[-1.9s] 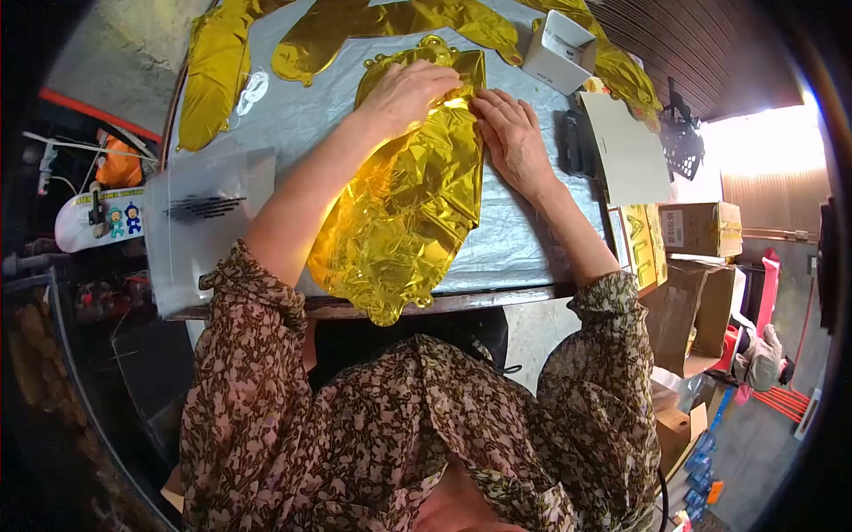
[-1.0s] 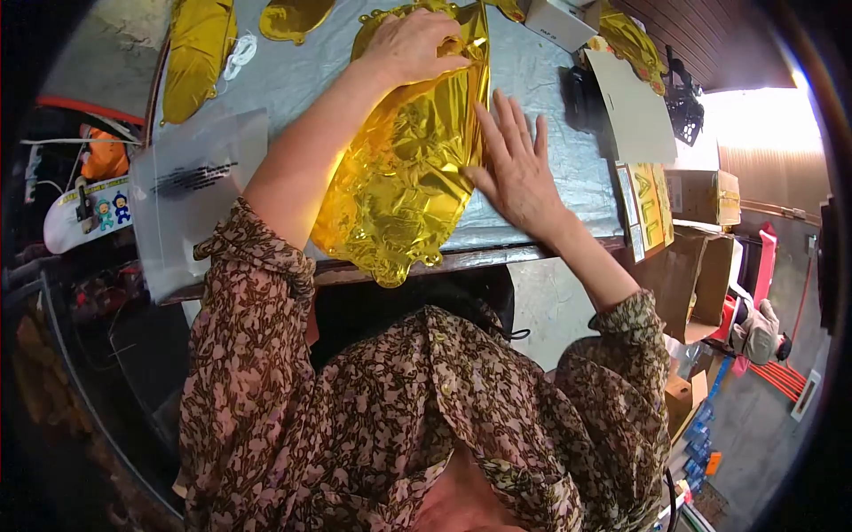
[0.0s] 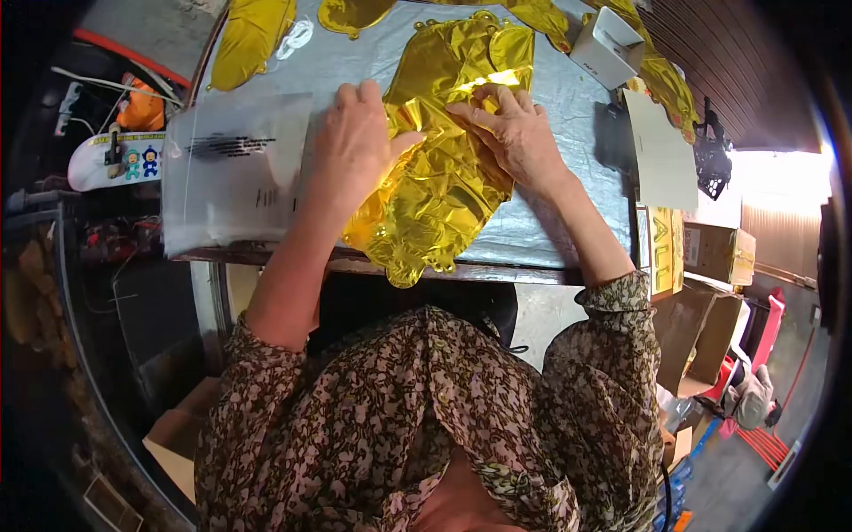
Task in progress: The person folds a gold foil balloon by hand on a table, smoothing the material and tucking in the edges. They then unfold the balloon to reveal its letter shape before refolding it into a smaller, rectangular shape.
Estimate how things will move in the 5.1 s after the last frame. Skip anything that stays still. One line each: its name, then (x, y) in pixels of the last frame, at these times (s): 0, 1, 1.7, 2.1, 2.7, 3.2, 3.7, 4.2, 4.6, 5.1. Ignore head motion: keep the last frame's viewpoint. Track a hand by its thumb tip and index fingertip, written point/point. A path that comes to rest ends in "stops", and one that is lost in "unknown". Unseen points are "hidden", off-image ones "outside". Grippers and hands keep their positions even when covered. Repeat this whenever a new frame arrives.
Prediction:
gold foil balloon: (442, 149) (455, 145) (464, 141) (468, 137) (469, 133) (467, 129) (458, 126) (462, 142) stops
left hand: (419, 132)/(366, 110) (429, 141)/(423, 128) (452, 153)/(456, 131) (455, 153)/(457, 122) (451, 147)/(455, 122) (448, 142)/(448, 118) (420, 125)/(398, 115) (414, 194)/(398, 181) (479, 23)/(500, 6) (463, 32)/(452, 30)
right hand: (478, 133)/(452, 107) (469, 137)/(449, 108) (463, 153)/(462, 117) (485, 112)/(484, 97) (500, 105)/(492, 73) (495, 116)/(490, 88) (475, 126)/(465, 95) (483, 144)/(463, 113) stops

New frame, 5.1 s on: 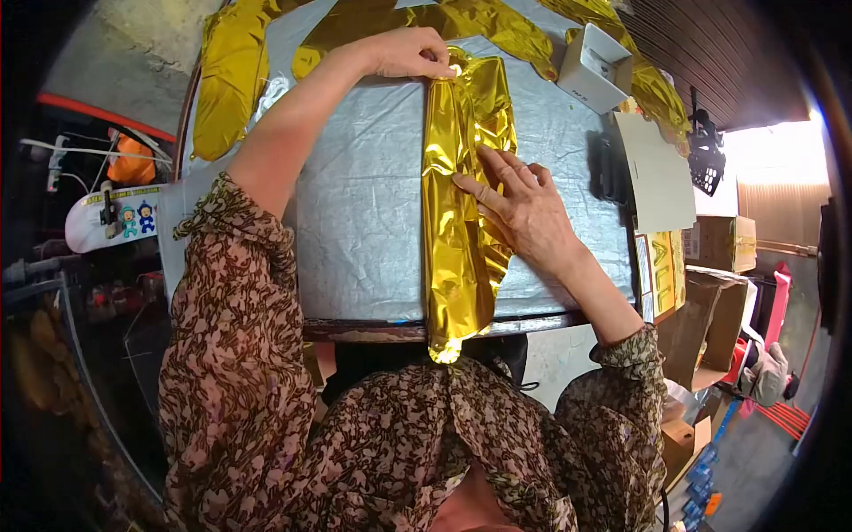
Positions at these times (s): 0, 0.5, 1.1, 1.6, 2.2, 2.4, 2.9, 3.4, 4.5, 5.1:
left hand: (451, 77)/(438, 74) (440, 77)/(429, 68) (438, 76)/(431, 65) (437, 141)/(431, 101) (436, 109)/(442, 66) (430, 98)/(442, 64) (445, 78)/(451, 39) (461, 86)/(475, 41) (430, 158)/(446, 108) (459, 158)/(481, 133)
right hand: (483, 208)/(456, 174) (479, 207)/(449, 169) (482, 206)/(443, 169) (471, 201)/(443, 171) (470, 200)/(445, 169) (470, 201)/(445, 170) (471, 206)/(448, 174) (470, 214)/(445, 178) (470, 209)/(448, 176) (520, 151)/(511, 116)

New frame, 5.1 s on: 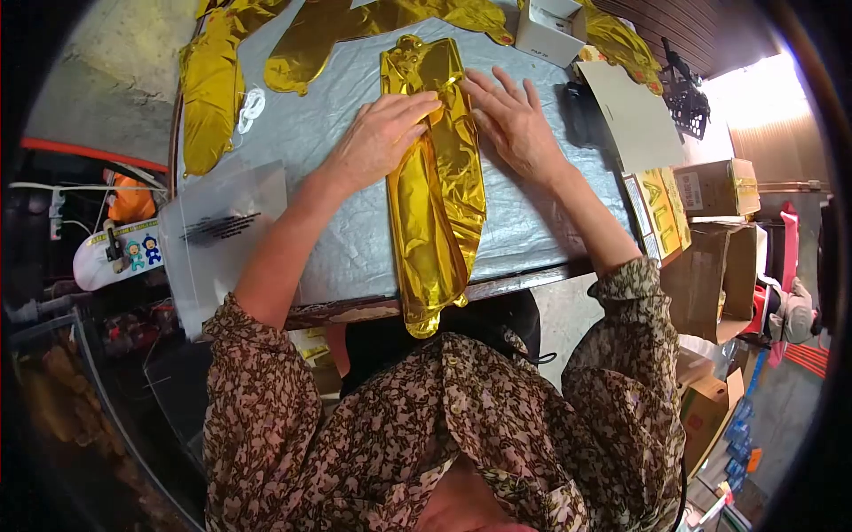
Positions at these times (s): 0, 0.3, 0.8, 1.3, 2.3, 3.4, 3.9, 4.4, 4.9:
gold foil balloon: (435, 180) (433, 177) (444, 165) (448, 166) (449, 167) (441, 167) (439, 168) (437, 175) (441, 176)
left hand: (420, 129)/(436, 102) (419, 127)/(432, 102) (436, 121)/(445, 98) (438, 118)/(447, 94) (434, 119)/(449, 97) (431, 114)/(448, 93) (422, 127)/(435, 97) (415, 180)/(416, 138) (412, 259)/(429, 194)
right hand: (479, 112)/(464, 82) (466, 112)/(450, 87) (471, 81)/(461, 65) (483, 53)/(478, 47) (467, 50)/(462, 39) (454, 157)/(433, 145) stops

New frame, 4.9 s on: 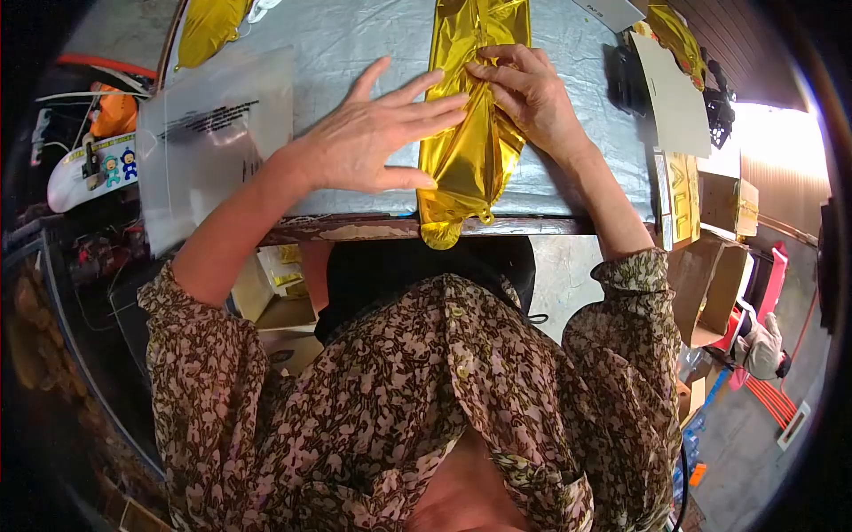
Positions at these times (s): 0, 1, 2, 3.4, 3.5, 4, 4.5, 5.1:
gold foil balloon: (475, 96) (475, 85) (477, 88) (480, 99) (481, 102) (482, 110) (494, 87) (497, 41)
left hand: (425, 181)/(460, 110) (451, 17)/outside (420, 70)/(442, 65) (416, 96)/(449, 92) (419, 101)/(451, 97) (422, 98)/(452, 86) (438, 116)/(446, 92) (446, 97)/(422, 94)
right hand: (494, 87)/(473, 65) (493, 90)/(473, 66) (494, 91)/(473, 67) (523, 119)/(508, 77) (506, 118)/(490, 79) (498, 132)/(483, 105) (504, 141)/(501, 113) (518, 127)/(530, 121)

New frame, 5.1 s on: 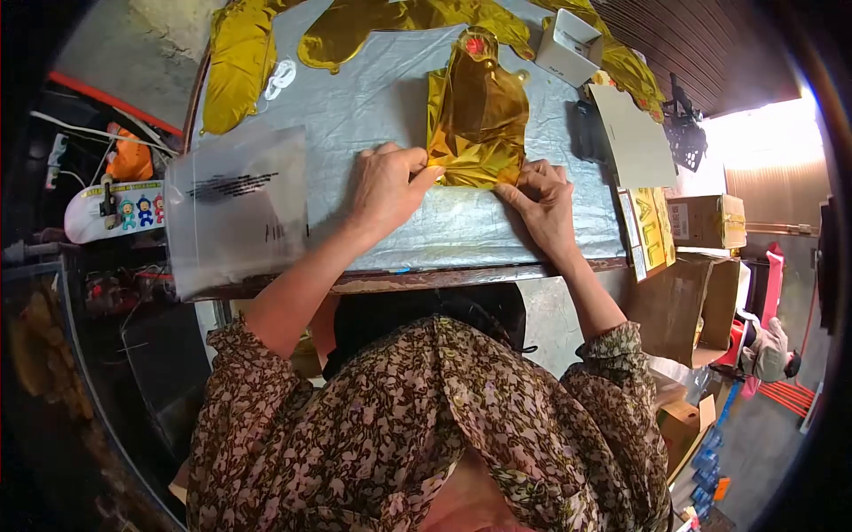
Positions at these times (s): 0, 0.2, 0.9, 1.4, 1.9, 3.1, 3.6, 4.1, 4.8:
gold foil balloon: (477, 117) (473, 118) (466, 130) (468, 130) (467, 138) (466, 140) (471, 142) stops
left hand: (438, 171)/(419, 169) (438, 176)/(422, 172) (433, 174)/(419, 164) (436, 172)/(418, 166) (448, 183)/(435, 186) (434, 125)/(436, 105) (445, 139)/(444, 108) (477, 149)/(480, 116) (489, 179)/(480, 122)
right hand: (500, 190)/(510, 184) (495, 190)/(508, 191) (500, 171)/(512, 178) (501, 179)/(515, 181) (435, 220)/(458, 151) (431, 225)/(440, 161) (443, 239)/(437, 178) (440, 242)/(438, 182) (504, 154)/(512, 162)

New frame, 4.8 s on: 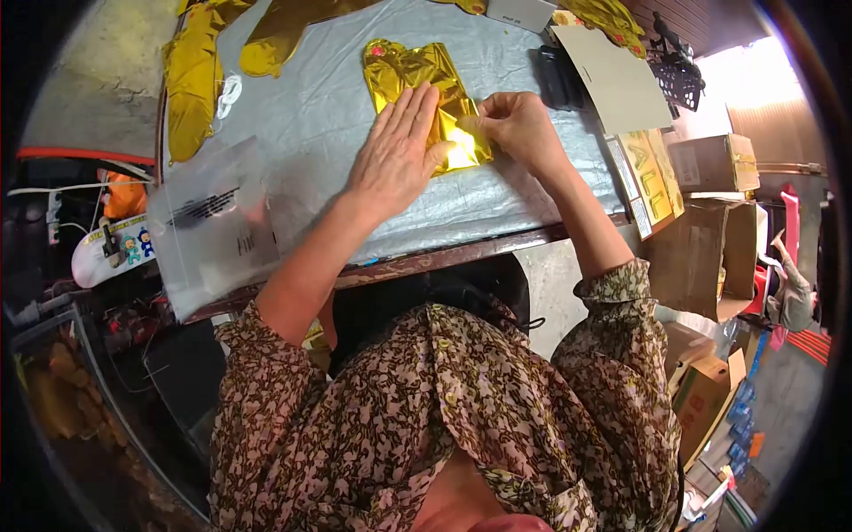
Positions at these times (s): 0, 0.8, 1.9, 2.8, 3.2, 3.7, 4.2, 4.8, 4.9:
gold foil balloon: (429, 106) (425, 111) (403, 129) (397, 125) (395, 133) (401, 135) (399, 139) (388, 132) (384, 133)
left hand: (453, 146)/(431, 87) (408, 122)/(370, 77) (398, 133)/(374, 76) (348, 147)/(339, 97) (305, 138)/(301, 109) (378, 108)/(352, 104) (366, 92)/(353, 95) (368, 89)/(359, 96) (379, 74)/(374, 79)
right hand: (466, 117)/(477, 123) (458, 132)/(467, 143) (453, 115)/(438, 80) (464, 76)/(469, 40) (489, 115)/(490, 77) (500, 117)/(483, 82) (480, 126)/(457, 92) (446, 118)/(449, 62) (417, 146)/(431, 70)

